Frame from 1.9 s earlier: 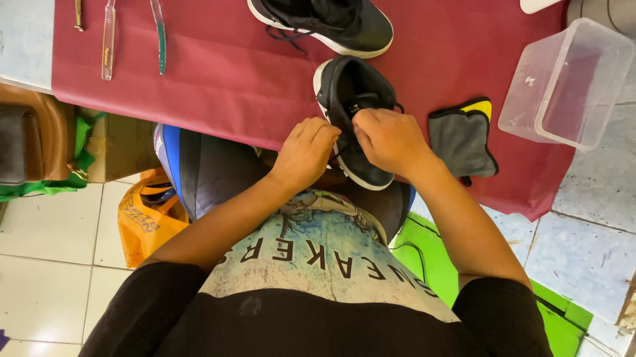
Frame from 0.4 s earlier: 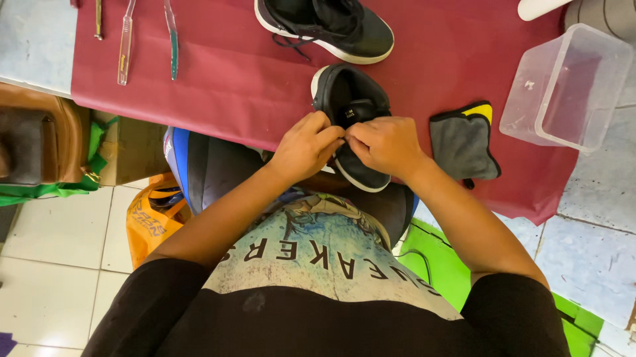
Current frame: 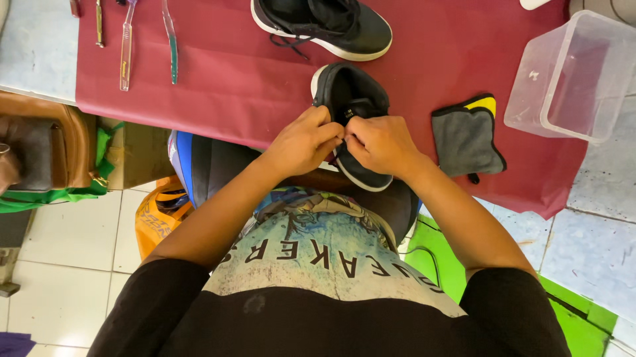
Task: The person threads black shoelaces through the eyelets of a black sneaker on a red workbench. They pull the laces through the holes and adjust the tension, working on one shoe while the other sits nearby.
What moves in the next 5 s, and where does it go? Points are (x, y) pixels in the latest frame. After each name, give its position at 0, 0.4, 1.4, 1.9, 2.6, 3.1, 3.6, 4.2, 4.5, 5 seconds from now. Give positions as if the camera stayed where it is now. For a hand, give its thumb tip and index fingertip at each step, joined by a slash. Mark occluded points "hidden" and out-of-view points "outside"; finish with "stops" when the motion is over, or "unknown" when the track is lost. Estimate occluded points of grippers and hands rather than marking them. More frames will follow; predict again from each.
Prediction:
black sneaker with white sole: (354, 126) (357, 128) (360, 120) (357, 122) (367, 111) (361, 107) (358, 106) (356, 106) (362, 107) (363, 104)
black shoelace: (344, 141) (343, 140) (343, 117) (344, 124) (368, 125) (358, 116) (361, 117) (385, 145) (367, 148) (357, 114)
left hand: (340, 138)/(335, 140) (340, 139)/(337, 140) (342, 121)/(343, 112) (340, 123)/(339, 122) (366, 125)/(364, 117) (349, 114)/(345, 118) (349, 97)/(344, 101) (349, 134)/(350, 119) (357, 129)/(353, 126) (335, 98)/(336, 101)
right hand: (346, 134)/(358, 138) (350, 131)/(355, 129) (357, 115)/(357, 115) (354, 121)/(360, 129) (379, 117)/(371, 125) (367, 112)/(363, 124) (370, 119)/(365, 126) (456, 167)/(425, 185) (375, 122)/(384, 129) (384, 115)/(384, 134)

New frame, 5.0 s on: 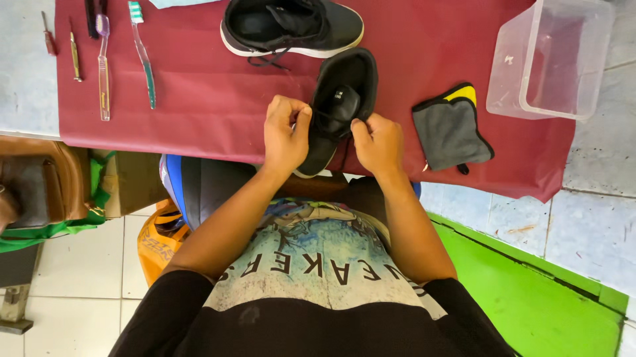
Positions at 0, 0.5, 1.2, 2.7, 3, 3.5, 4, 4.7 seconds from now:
black shoelace: (331, 122) (348, 143) (356, 134) (375, 139) (368, 141) (334, 114) (357, 127) (356, 127)
left hand: (306, 109)/(307, 112) (346, 123)/(350, 115) (346, 128)/(346, 131) (351, 110)/(337, 113) (353, 130)/(352, 124) (314, 93)/(308, 92) (347, 122)/(351, 119) (339, 130)/(345, 125)
right hand: (358, 120)/(360, 139) (358, 132)/(357, 130) (366, 137)/(366, 144) (418, 164)/(414, 182) (398, 116)/(416, 102) (376, 116)/(392, 79) (378, 120)/(384, 107) (356, 133)/(363, 126)

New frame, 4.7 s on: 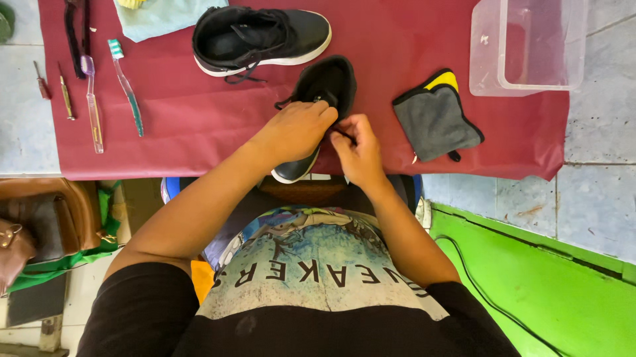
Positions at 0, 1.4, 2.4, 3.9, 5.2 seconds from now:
black shoelace: (335, 127) (328, 135) (332, 139) (328, 141) (319, 144)
left hand: (319, 132)/(323, 127) (314, 128)/(322, 127) (320, 134)/(327, 132) (321, 134)/(324, 133) (317, 137)/(315, 137)
right hand: (335, 132)/(341, 125) (337, 146)/(333, 141) (343, 145)/(338, 141) (325, 142)/(324, 146) (327, 144)/(322, 147)

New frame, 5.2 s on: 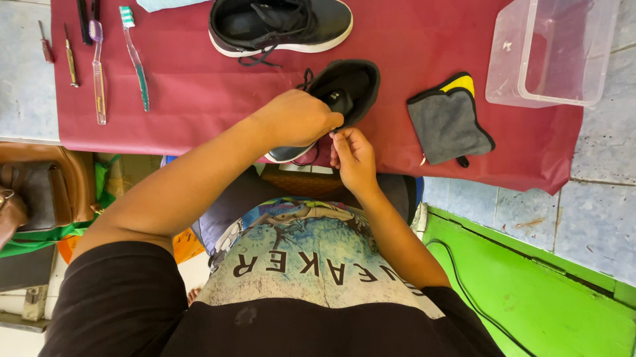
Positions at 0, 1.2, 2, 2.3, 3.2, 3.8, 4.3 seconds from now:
left hand: (329, 127)/(327, 126) (333, 124)/(326, 128) (339, 118)/(331, 122) (342, 121)/(338, 122) (333, 125)/(327, 128) stops
right hand: (337, 135)/(331, 138) (339, 132)/(338, 136) (343, 129)/(341, 134) (342, 137)/(345, 130) (339, 132)/(339, 132) (343, 128)/(343, 133) (344, 127)/(343, 126)

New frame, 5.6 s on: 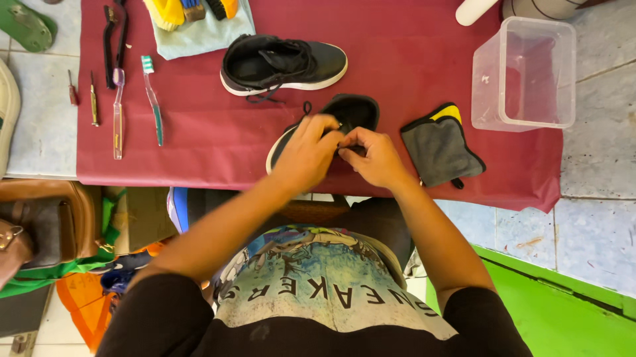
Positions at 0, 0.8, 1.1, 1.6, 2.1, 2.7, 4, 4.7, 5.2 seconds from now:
black shoelace: (337, 147) (323, 142) (324, 135) (326, 129) (328, 129) (329, 133) stops
left hand: (336, 142)/(338, 142) (330, 153)/(331, 161) (332, 152)/(334, 156) (333, 154)/(336, 155) (334, 151)/(332, 150) (334, 153)/(334, 154) (342, 159)/(335, 156) (332, 155)/(332, 154) (333, 155)/(337, 154)
right hand: (344, 152)/(343, 147) (334, 156)/(335, 153) (335, 149)/(338, 150) (340, 144)/(342, 147) (338, 140)/(340, 145) (342, 136)/(350, 143) (342, 149)/(341, 154) (341, 144)/(340, 152) (342, 143)/(349, 152)

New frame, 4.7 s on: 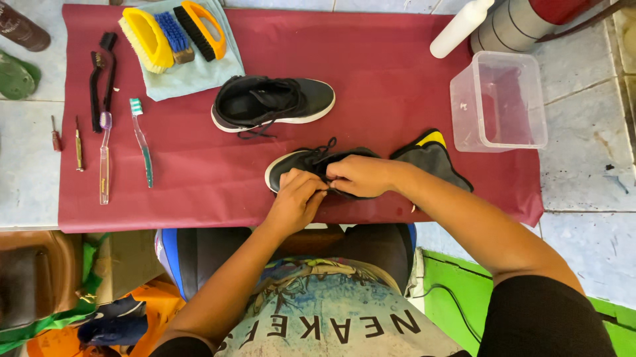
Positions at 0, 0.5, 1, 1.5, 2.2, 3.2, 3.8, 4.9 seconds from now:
black sneaker with white sole: (323, 174) (324, 173) (328, 174) (329, 175) (333, 183) (334, 181) (335, 179) (321, 167)
black shoelace: (322, 172) (323, 172) (324, 172) (321, 163) (329, 167) (333, 173) (346, 195) (320, 203)
left hand: (325, 191)/(326, 190) (326, 191)/(330, 190) (328, 192)/(329, 195) (330, 200)/(329, 187) (322, 175)/(318, 171) (323, 177)/(321, 164) (319, 177)/(308, 165) (295, 163)/(293, 160)
right hand: (333, 179)/(333, 186) (334, 178)/(341, 186) (337, 182)/(341, 187) (364, 177)/(373, 178) (339, 173)/(339, 170) (342, 167)/(336, 179) (348, 209)/(358, 221) outside/(610, 348)

